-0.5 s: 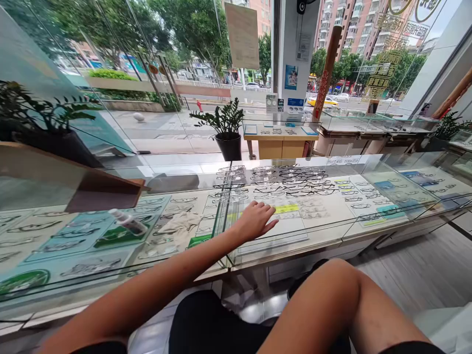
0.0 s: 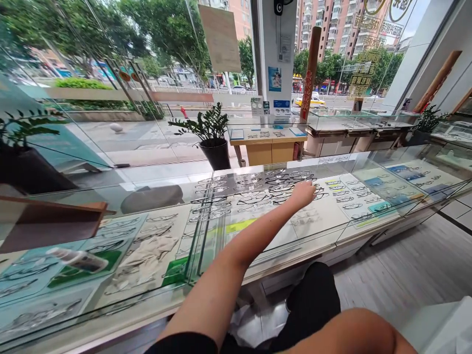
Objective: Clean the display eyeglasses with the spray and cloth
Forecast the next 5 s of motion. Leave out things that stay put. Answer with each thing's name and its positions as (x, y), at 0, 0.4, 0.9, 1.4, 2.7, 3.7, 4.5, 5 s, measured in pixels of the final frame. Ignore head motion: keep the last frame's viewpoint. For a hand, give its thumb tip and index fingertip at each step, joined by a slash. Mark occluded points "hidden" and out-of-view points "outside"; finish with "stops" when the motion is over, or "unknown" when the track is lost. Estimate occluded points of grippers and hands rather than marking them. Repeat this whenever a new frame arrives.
black-framed eyeglasses: (313, 193) (316, 191) (231, 175) (236, 182) (243, 180) (246, 172) (243, 179) (251, 174)
left hand: (314, 194)/(312, 194) (314, 194)/(314, 193) (232, 176)/(232, 179) (236, 183)/(237, 186) (246, 191)/(245, 185) (242, 186)/(240, 181) (249, 191)/(232, 185) (196, 198)/(187, 195)

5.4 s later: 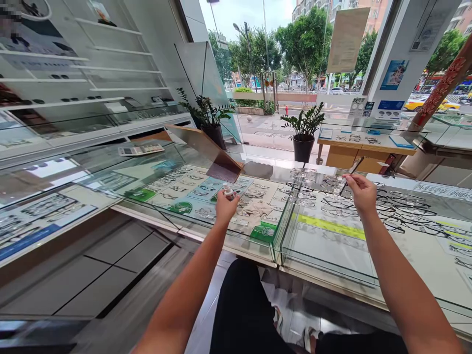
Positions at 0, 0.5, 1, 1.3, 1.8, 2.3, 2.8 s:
small white spray bottle: (263, 182) (305, 167) (310, 177) (310, 181) (312, 181) (311, 182) (315, 182)
black-framed eyeglasses: (350, 177) (351, 177) (333, 186) (332, 187) (336, 186) (335, 188) (328, 191)
right hand: (345, 176)/(343, 177) (346, 175)/(343, 179) (328, 184)/(325, 192) (327, 186)/(325, 193) (332, 185)/(329, 192) (330, 185)/(328, 192) (324, 190)/(322, 199)

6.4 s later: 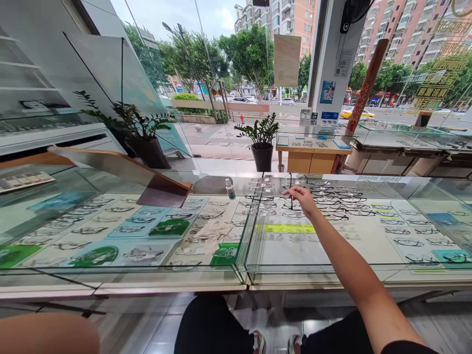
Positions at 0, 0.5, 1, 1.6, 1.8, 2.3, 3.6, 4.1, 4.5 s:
black-framed eyeglasses: (291, 192) (292, 192) (295, 189) (295, 188) (295, 187) (300, 184) (299, 188) (290, 191) (294, 188)
beige cleaning cloth: (214, 233) (214, 233) (214, 233) (217, 234) (221, 214) (273, 195) (269, 210) stops
right hand: (287, 189)/(287, 196) (287, 189)/(287, 195) (290, 186)/(289, 192) (290, 186)/(291, 192) (290, 185)/(290, 192) (296, 181)/(295, 188) (297, 187)/(293, 192) (287, 192)/(282, 194) (291, 187)/(288, 190)

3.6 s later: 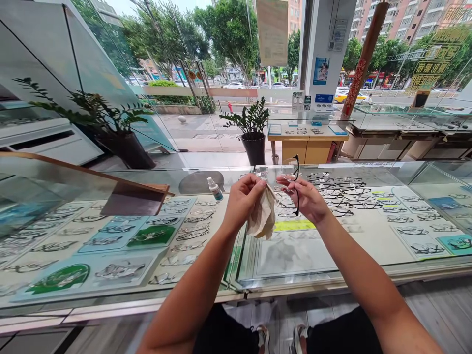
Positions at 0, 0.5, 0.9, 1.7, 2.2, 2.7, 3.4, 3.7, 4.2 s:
black-framed eyeglasses: (296, 185) (285, 188) (290, 184) (293, 183) (294, 179) (298, 178) (295, 173) (310, 128) (311, 134)
beige cleaning cloth: (262, 212) (265, 212) (264, 214) (266, 213) (272, 214) (281, 218) (289, 211) (295, 176) (288, 201)
left hand: (270, 180)/(261, 189) (272, 180)/(264, 188) (277, 185)/(267, 191) (279, 187)/(271, 192) (286, 197)/(282, 200) (290, 193)/(284, 199) (295, 192)/(294, 187) (305, 148)/(302, 161) (296, 154)/(282, 170)
right hand: (294, 184)/(290, 189) (281, 190)/(276, 191) (286, 183)/(283, 187) (291, 180)/(285, 184) (289, 178)/(285, 182) (295, 179)/(288, 181) (293, 174)/(287, 179) (309, 125)/(300, 132) (308, 132)/(301, 137)

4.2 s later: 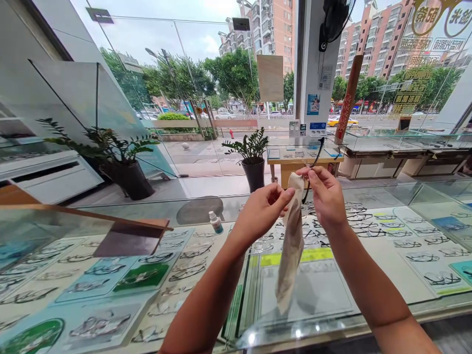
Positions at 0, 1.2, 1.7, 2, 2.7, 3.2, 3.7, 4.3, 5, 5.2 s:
black-framed eyeglasses: (310, 171) (297, 182) (299, 180) (302, 173) (303, 171) (302, 171) stops
beige cleaning cloth: (291, 236) (297, 236) (286, 218) (290, 207) (296, 213) (291, 203) (296, 211) (291, 201) stops
left hand: (297, 189)/(283, 203) (294, 198)/(292, 201) (282, 182)/(277, 189) (294, 189)/(292, 193) (302, 189)/(293, 200) (299, 196)/(298, 182) (295, 193)/(296, 206) (300, 187)/(299, 183) (308, 197)/(304, 185) (302, 187)/(301, 184)
right hand: (307, 170)/(301, 173) (290, 183)/(290, 191) (293, 176)/(292, 180) (297, 173)/(294, 178) (299, 172)/(292, 178) (298, 173)/(293, 180) (298, 176)/(295, 182) (297, 181)/(290, 184) (300, 175)/(298, 182) (297, 179)/(293, 186)

